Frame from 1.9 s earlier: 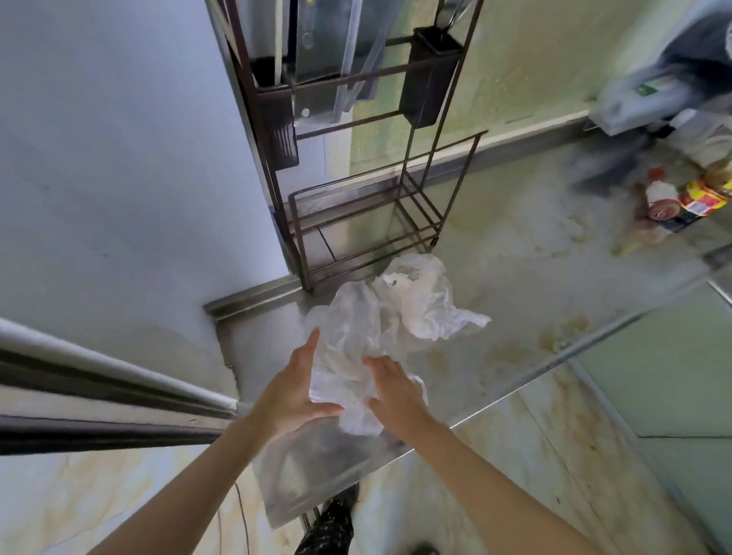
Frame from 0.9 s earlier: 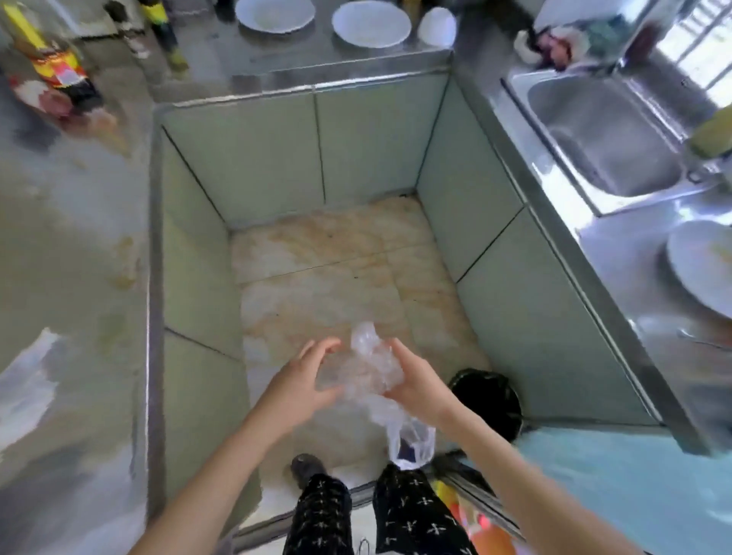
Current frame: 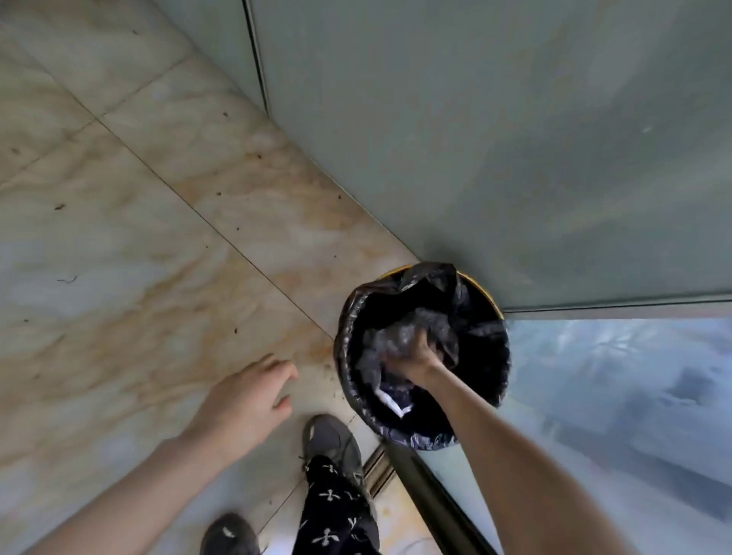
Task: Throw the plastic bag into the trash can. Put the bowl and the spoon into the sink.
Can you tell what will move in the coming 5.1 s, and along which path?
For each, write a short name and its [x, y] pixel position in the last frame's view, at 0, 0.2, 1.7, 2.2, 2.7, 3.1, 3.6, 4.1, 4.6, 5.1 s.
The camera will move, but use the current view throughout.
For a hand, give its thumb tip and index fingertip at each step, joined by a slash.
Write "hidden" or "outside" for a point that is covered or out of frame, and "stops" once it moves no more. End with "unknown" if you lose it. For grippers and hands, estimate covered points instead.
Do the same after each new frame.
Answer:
small white plastic bag: hidden hidden hidden hidden hidden [423, 379] [483, 335] hidden hidden hidden
left hand: [294, 389]/[299, 367] [274, 409]/[281, 390] unknown
right hand: [372, 347]/[419, 318] [385, 355]/[404, 336] unknown

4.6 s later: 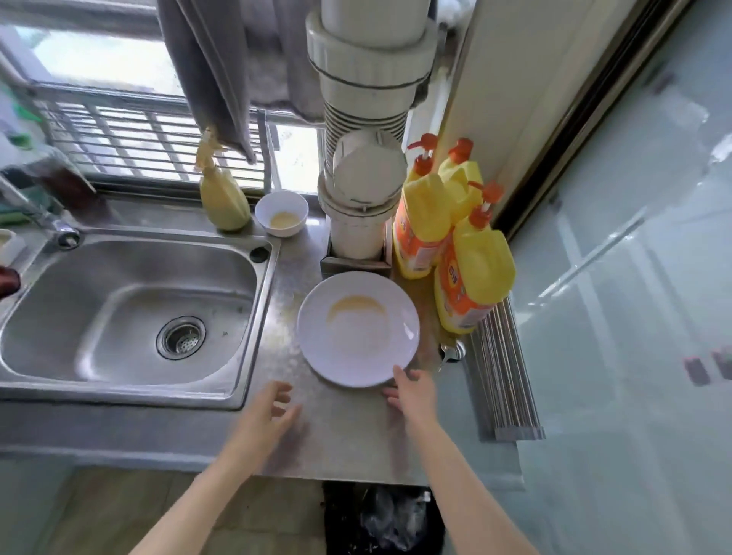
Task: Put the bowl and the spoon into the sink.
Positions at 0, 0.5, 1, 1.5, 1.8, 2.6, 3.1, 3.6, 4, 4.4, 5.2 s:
white plate with curved sauce streak: [358, 328] [349, 329] [304, 320] [210, 330] [111, 322] [148, 331] [141, 326] [128, 321] stops
metal spoon: [447, 357] [447, 357] [436, 362] [326, 338] [219, 313] [202, 316] [149, 362] [156, 367] [165, 371] stops
small white bowl with sauce residue: [281, 213] [281, 213] [281, 213] [281, 213] [281, 213] [281, 213] [281, 213] [281, 213] [281, 213] [281, 213] [236, 239]
left hand: [300, 406]/[293, 390] [315, 365]/[298, 351] [268, 361]/[253, 342] [165, 371]/[150, 356] [53, 361]/[44, 346] [104, 341]/[100, 331] [96, 347]/[92, 341] [82, 342]/[88, 338] [24, 356]/[28, 350] [67, 352]/[65, 346] [104, 359]/[58, 349]
right hand: [394, 368]/[398, 373] [386, 368]/[386, 366] [431, 373]/[431, 383] [332, 360]/[327, 360] [220, 337]/[210, 336] [211, 328]/[209, 328] [170, 368]/[163, 364] [180, 360]/[182, 360] [131, 335]/[140, 326] [223, 274]/[234, 277] [243, 258]/[248, 255]

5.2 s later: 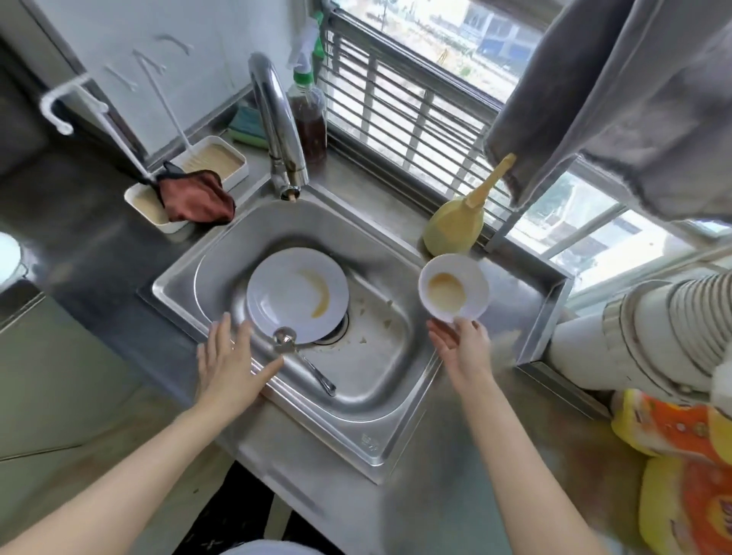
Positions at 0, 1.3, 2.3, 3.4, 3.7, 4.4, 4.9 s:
small white bowl with sauce residue: [453, 288] [389, 319] stops
white plate with small sauce smear: hidden outside outside outside [142, 276] [300, 295] [297, 294]
small clean white bowl: [7, 259] [7, 259] [14, 257] [176, 263] [313, 310] [379, 332] [365, 332]
left hand: [280, 354]/[245, 317] [176, 379]/[184, 359] outside outside [101, 310]/[98, 293] [262, 309]/[261, 293] [269, 303]/[260, 302]
right hand: [452, 318]/[455, 312] [284, 349]/[283, 353] outside [57, 263]/[152, 243] [249, 311]/[310, 301] [353, 329]/[398, 319] [340, 327]/[380, 315]

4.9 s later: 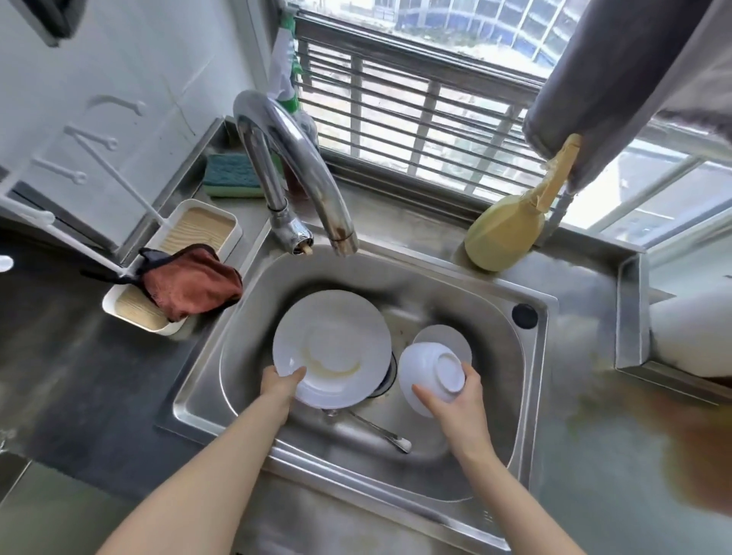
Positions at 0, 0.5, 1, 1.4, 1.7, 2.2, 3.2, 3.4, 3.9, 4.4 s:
small clean white bowl: [431, 377] [414, 397] [412, 390] [439, 355] [445, 353] stops
white plate with wide sauce patch: outside outside outside outside outside outside outside outside outside [326, 380]
left hand: [305, 370]/[292, 370] [393, 374]/[399, 348] [388, 374]/[382, 356] [364, 405]/[355, 395] [318, 436]/[315, 423] outside outside outside outside [234, 433]/[182, 387]
right hand: [411, 387]/[448, 357] [426, 387]/[415, 381] [449, 376]/[434, 373] [457, 376]/[454, 373] [402, 382]/[404, 386] outside outside outside outside [368, 449]/[376, 424]

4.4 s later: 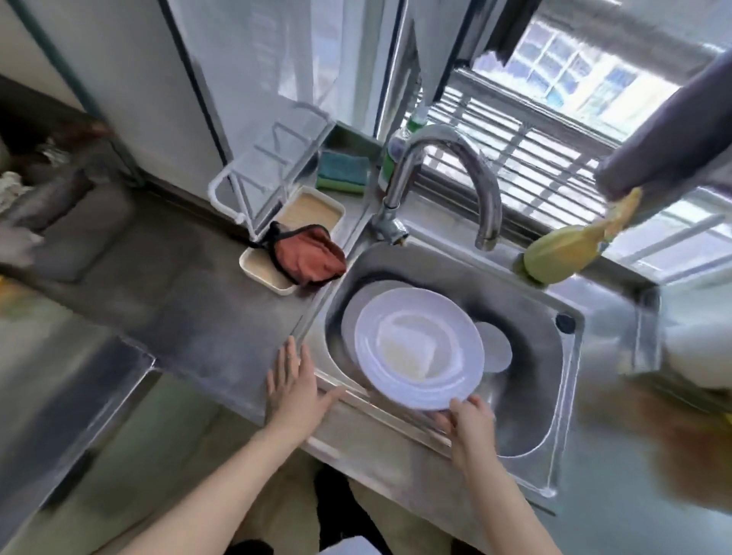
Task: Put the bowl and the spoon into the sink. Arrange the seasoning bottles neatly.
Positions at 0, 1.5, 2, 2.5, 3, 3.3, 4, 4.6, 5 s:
white plate with wide sauce patch: [419, 348] [344, 391] hidden hidden hidden hidden hidden hidden hidden
left hand: [344, 379]/[298, 339] outside outside unknown
right hand: [445, 406]/[447, 390] [196, 466]/[163, 479] outside outside unknown

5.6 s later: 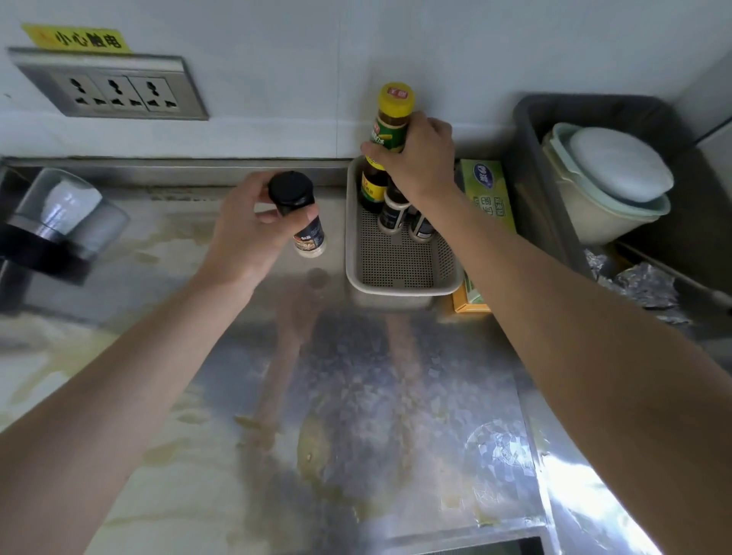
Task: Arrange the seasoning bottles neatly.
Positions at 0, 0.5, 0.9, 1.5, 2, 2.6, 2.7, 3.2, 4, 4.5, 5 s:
black-capped spice jar: [299, 213] [362, 197] [364, 200] [373, 202] stops
large soy sauce jug with yellow cap and handle: outside outside outside outside outside outside outside outside outside [39, 342] [354, 346]
glass oil dispenser with white lid: outside outside outside outside outside outside outside outside outside [200, 349] [482, 370]
left hand: [315, 207]/[298, 176] [376, 204]/[365, 170] [377, 197]/[364, 173] [391, 207]/[366, 175] [81, 483]/[89, 441] outside outside outside outside outside [364, 376]/[356, 373]
right hand: [363, 138]/[399, 127] [435, 239]/[453, 215] [438, 212]/[460, 188] [428, 222]/[453, 197] [237, 387]/[242, 370] outside outside outside outside [183, 425]/[176, 443] [518, 426]/[503, 443]

